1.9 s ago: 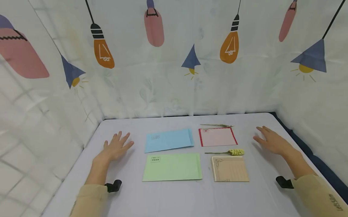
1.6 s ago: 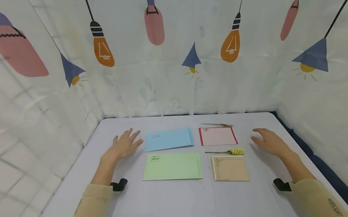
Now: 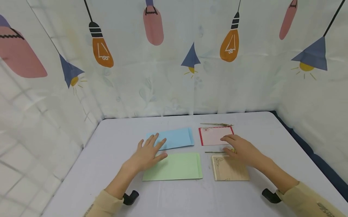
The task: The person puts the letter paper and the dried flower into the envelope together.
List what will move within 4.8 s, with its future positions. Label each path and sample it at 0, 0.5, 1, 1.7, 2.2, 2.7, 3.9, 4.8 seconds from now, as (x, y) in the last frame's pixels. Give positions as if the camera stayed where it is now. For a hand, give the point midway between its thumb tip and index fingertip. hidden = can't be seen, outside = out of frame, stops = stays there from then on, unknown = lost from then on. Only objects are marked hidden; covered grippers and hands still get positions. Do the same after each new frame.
left hand: (160, 148) (168, 153) (173, 153) (180, 161) (181, 169) stops
right hand: (219, 146) (208, 152) (199, 155) (194, 159) (192, 161) (192, 161) stops

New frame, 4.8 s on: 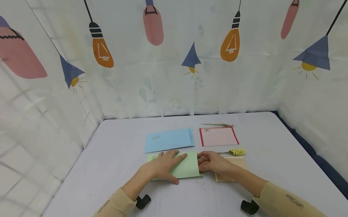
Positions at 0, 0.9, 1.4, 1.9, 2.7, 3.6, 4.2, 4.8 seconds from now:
right hand: (192, 165) (213, 161) (229, 158) (236, 163) (235, 166) (236, 161) (234, 158) (236, 155)

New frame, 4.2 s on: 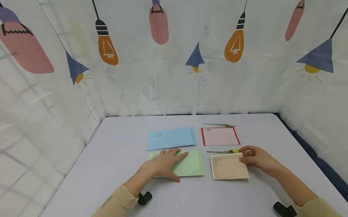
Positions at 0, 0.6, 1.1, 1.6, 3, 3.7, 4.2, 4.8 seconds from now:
beige letter paper: (229, 166) (231, 165) (222, 160) (217, 163) (206, 163) (202, 164) stops
right hand: (235, 157) (238, 154) (230, 151) (224, 154) (213, 155) (205, 156) (202, 158) (197, 160)

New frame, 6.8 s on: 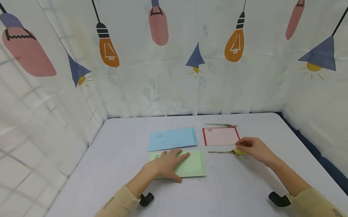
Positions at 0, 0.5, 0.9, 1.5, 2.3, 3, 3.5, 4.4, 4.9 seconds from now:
yellow dried flower: (235, 152) (235, 152) (235, 151) (234, 152) (233, 150) (233, 149) (228, 155) (218, 156) (213, 156)
right hand: (233, 148) (237, 149) (236, 151) (236, 154) (236, 151) (237, 150) (234, 155) (224, 157) (217, 156)

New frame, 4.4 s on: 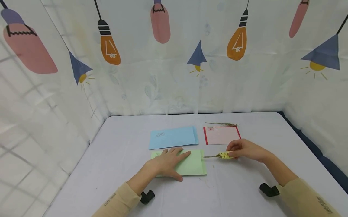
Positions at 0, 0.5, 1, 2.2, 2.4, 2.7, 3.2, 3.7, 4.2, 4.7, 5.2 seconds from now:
yellow dried flower: (220, 156) (214, 155) (209, 154) (205, 158) (204, 159) (204, 160) (204, 160) (204, 160) (203, 161) hidden hidden
right hand: (225, 156) (219, 155) (215, 154) (206, 159) (205, 159) (202, 160) (199, 161) stops

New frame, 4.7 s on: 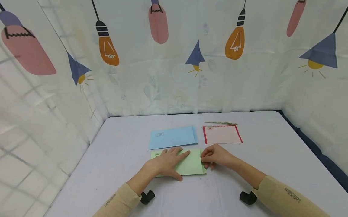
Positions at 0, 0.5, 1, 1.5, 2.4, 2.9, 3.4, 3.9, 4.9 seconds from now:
right hand: (196, 162) (198, 161) (200, 158) (202, 155) (197, 142) (191, 135) (188, 135) (188, 135) (193, 132)

